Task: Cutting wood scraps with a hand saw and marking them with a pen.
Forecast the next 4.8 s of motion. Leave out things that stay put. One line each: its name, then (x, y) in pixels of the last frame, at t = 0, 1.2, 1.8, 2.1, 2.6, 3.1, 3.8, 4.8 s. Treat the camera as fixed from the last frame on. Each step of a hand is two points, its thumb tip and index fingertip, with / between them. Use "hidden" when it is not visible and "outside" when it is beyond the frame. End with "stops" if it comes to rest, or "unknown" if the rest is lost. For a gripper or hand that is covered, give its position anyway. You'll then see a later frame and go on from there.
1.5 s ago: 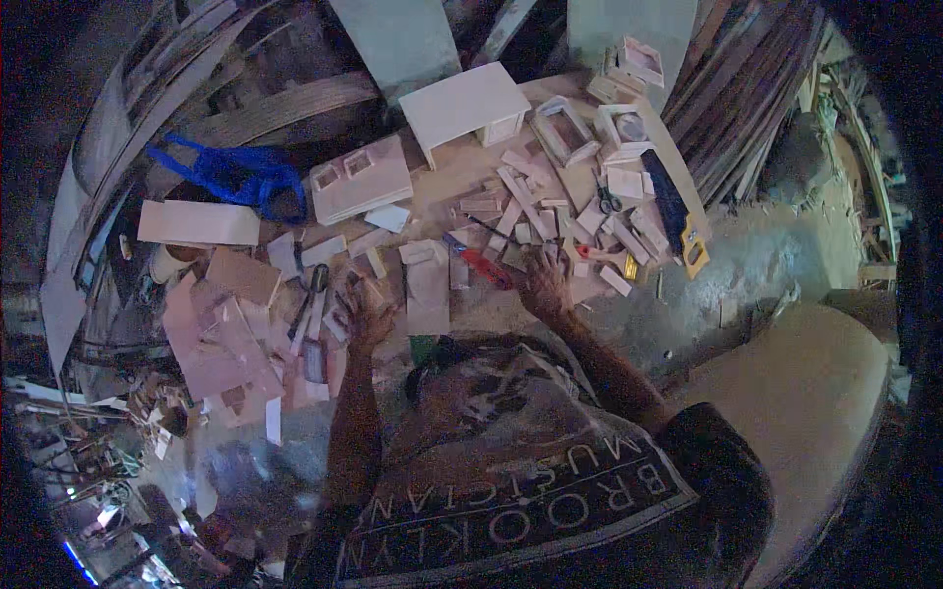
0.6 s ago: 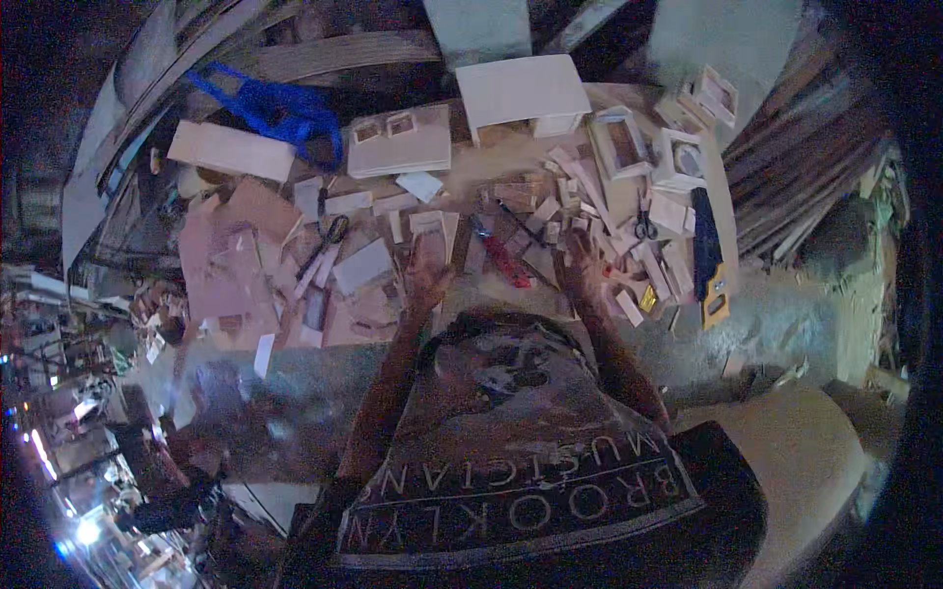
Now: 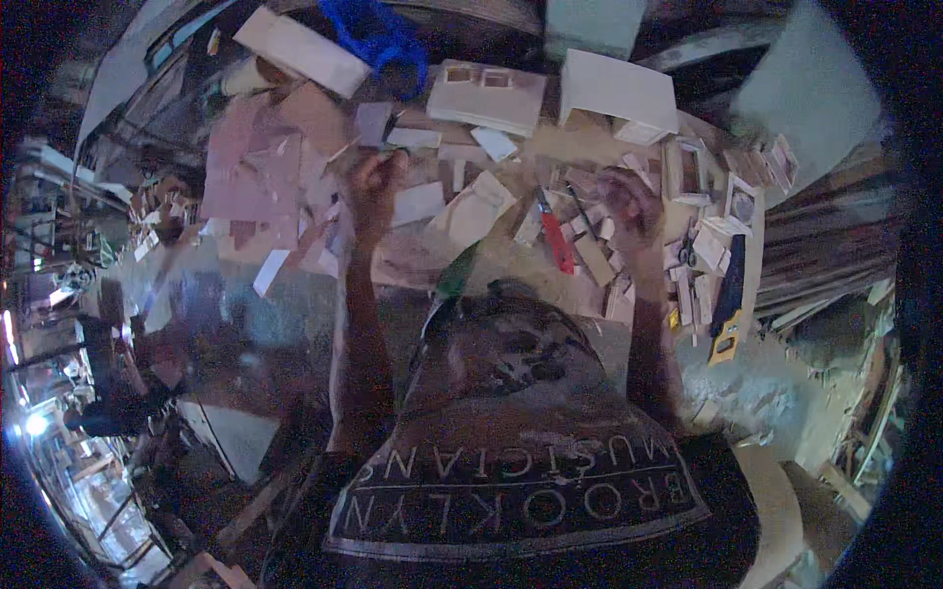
plywood piece with oval marking: (471, 212) (517, 219) (570, 226) (624, 217) stops
white rectangular board: (417, 203) (450, 202) (482, 189) (540, 195) (542, 201) stops
green ruler: (458, 272) (458, 272) (458, 272) (491, 206) (464, 204) (426, 202) stops
left hand: (401, 166)/(399, 154) (430, 225)/(425, 190) (474, 228)/(457, 186) (534, 231)/(507, 191) (460, 238)/(449, 214) (387, 214)/(386, 195) (364, 271)/(365, 259) (339, 235)/(331, 228)
right hand: (606, 192)/(605, 177) (493, 251)/(533, 225) (550, 263)/(579, 238) (599, 243)/(629, 221) (516, 251)/(514, 222) (521, 243)/(524, 217) (389, 239)/(383, 217) (464, 227)/(466, 221)

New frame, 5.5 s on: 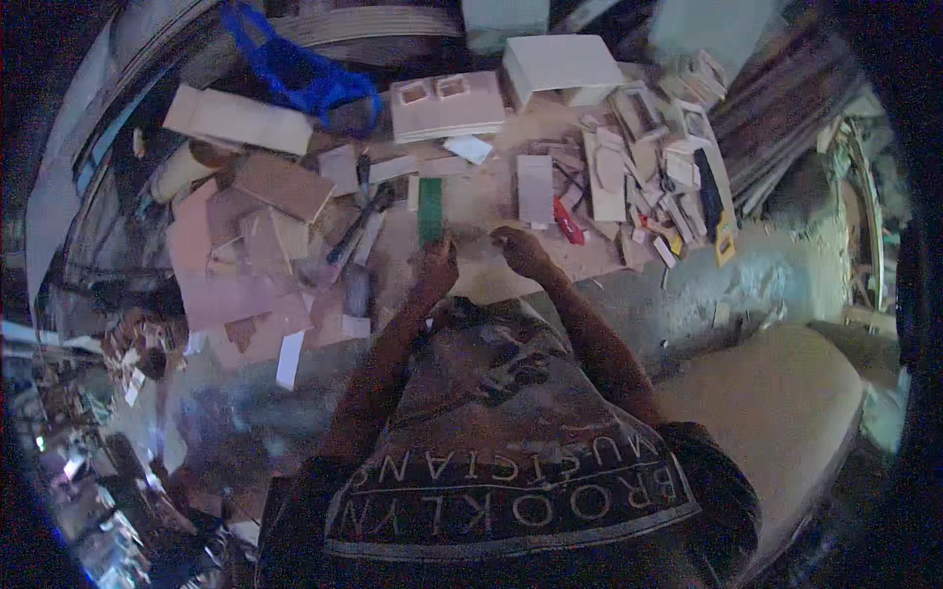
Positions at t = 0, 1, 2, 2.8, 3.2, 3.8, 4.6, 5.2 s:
red utility knife: (566, 221) (584, 233) (594, 242) stops
plywood piece with oval marking: (606, 174) (606, 174) (570, 166) (499, 236) (508, 168) (562, 66) (549, 68) (583, 162)
small brown wood scrap: (470, 240) hidden hidden hidden hidden (524, 234) stops
left hand: (448, 259)/(448, 241) (465, 249)/(462, 217) (503, 219)/(488, 206) (477, 238)/(468, 225) (444, 232)/(441, 218) (423, 312)/(418, 307) (435, 289)/(440, 277) (539, 183)/(529, 174)
right hand: (496, 244)/(493, 229) (571, 256)/(572, 232) (577, 185)/(573, 179) (515, 233)/(510, 228) (531, 164)/(527, 159) (566, 67)/(565, 61) (549, 92)/(568, 69) (573, 195)/(599, 157)

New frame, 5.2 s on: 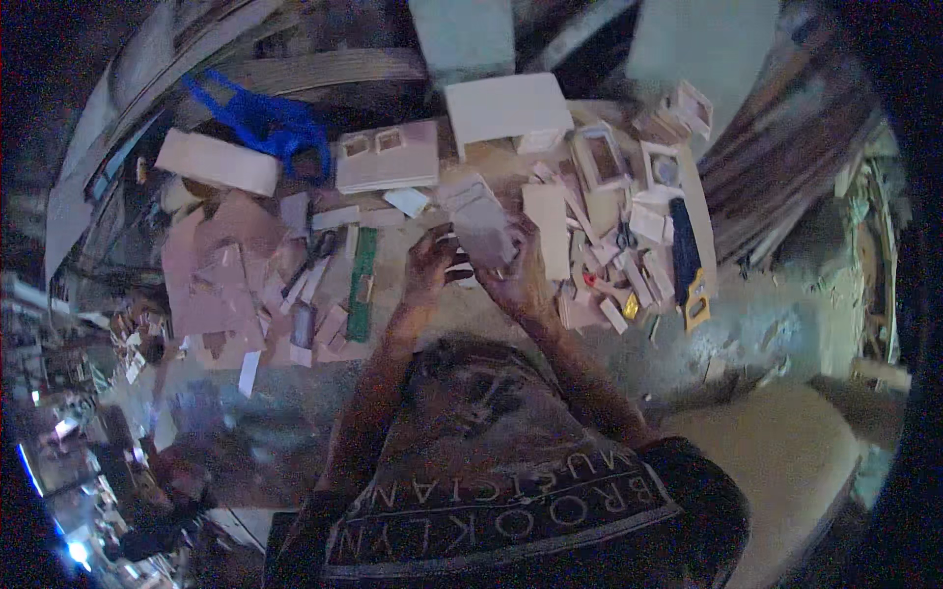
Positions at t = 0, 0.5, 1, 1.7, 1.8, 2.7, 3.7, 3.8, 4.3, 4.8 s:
red utility knife: (507, 305) (507, 305) (519, 291) (460, 316) (461, 319) (456, 349) (458, 362) (444, 363) (449, 355) (449, 348)
plywood piece with oval marking: (480, 224) (476, 261) (435, 300) (433, 328) (442, 335) (432, 348) (431, 347) (419, 351) (430, 346) (426, 346)
left hand: (450, 243)/(448, 230) (464, 271)/(463, 259) (419, 315)/(413, 301) (426, 321)/(435, 317) (434, 325)/(443, 321) (431, 364)/(429, 336) (430, 370)/(427, 348) (428, 372)/(426, 353) (431, 370)/(430, 350) (427, 361)/(426, 341)
right hand: (478, 257)/(507, 215) (511, 296)/(515, 281) (513, 310)/(520, 289) (467, 329)/(475, 314) (454, 326)/(462, 310) (465, 378)/(466, 352) (451, 369)/(448, 369) (452, 370)/(451, 363) (459, 370)/(450, 357) (452, 362)/(446, 345)

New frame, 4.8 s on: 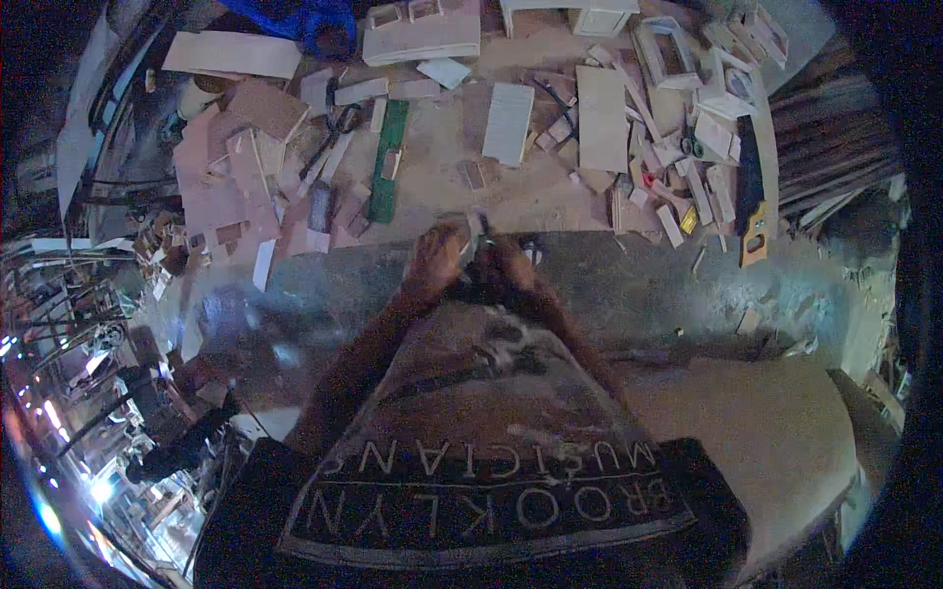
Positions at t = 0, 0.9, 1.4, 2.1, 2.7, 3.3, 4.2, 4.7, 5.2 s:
right hand: (489, 252)/(485, 232) (490, 266)/(490, 246) (493, 260)/(484, 240) (493, 252)/(486, 237) (496, 270)/(493, 252) (498, 256)/(497, 240) (485, 250)/(485, 227) (497, 253)/(496, 252) (500, 268)/(501, 251)

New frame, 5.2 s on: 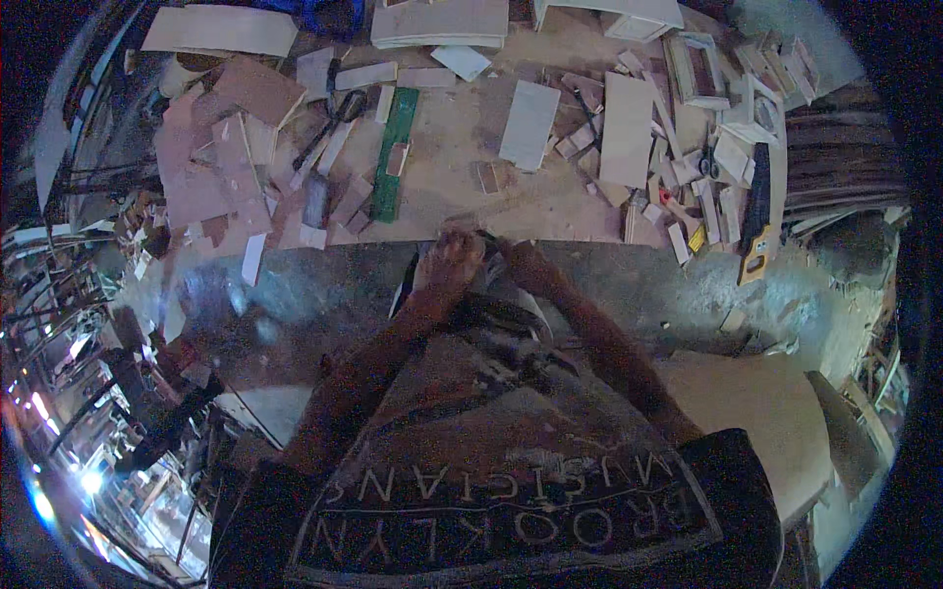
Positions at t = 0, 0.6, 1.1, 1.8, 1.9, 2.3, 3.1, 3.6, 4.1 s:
red utility knife: (495, 241) (500, 248) (490, 239) (500, 237) (501, 237) (506, 236) (519, 234) (531, 209) (536, 206)
plywood piece with oval marking: (464, 234) (469, 234) (469, 234) (477, 230) (469, 228) (476, 230) (489, 236) (494, 222) (505, 220)
left hand: (473, 264)/(473, 240) (480, 257)/(477, 242) (470, 252)/(475, 236) (483, 245)/(484, 229) (484, 253)/(484, 238) (483, 248)/(488, 228) (472, 262)/(482, 233) (483, 242)/(476, 205) (483, 218)/(459, 173)
right hand: (503, 268)/(504, 250) (503, 264)/(502, 249) (499, 250)/(493, 230) (501, 246)/(504, 224) (501, 245)/(495, 222) (509, 246)/(494, 224) (516, 248)/(515, 221) (506, 222)/(510, 218) (526, 225)/(529, 214)

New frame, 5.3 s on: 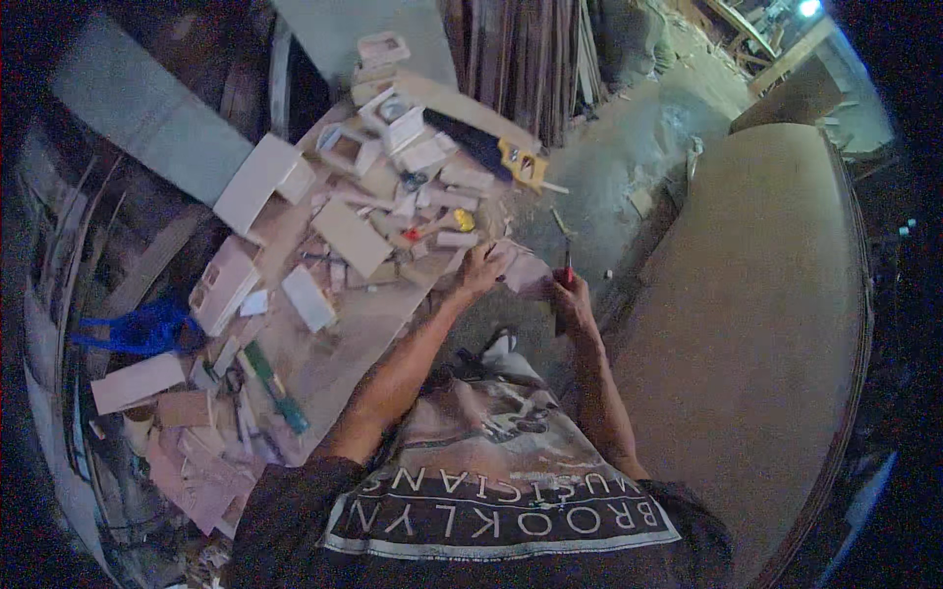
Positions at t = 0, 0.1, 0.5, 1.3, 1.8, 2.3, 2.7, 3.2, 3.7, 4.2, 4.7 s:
red utility knife: (567, 271) (587, 243) (586, 146) (521, 131) (530, 128) (514, 127) (511, 131) (509, 135) (508, 135) (514, 139) (519, 147)
plywood piece with oval marking: (523, 268) (541, 239) (552, 151) (500, 138) (508, 134) (506, 130) (512, 126) (513, 126) (506, 130) (505, 125) (512, 122)
left hand: (502, 253)/(498, 251) (508, 227)/(505, 227) (491, 178)/(486, 175) (469, 118)/(451, 108) stops
right hand: (546, 276)/(547, 279) (567, 248)/(565, 248) (574, 151)/(574, 153) (520, 136)/(518, 137) (524, 135)/(526, 138) (520, 129)/(519, 131) (518, 137)/(517, 137) (515, 143)/(519, 140) (516, 142)/(521, 143) (524, 155)/(523, 150) (524, 157)/(525, 156)

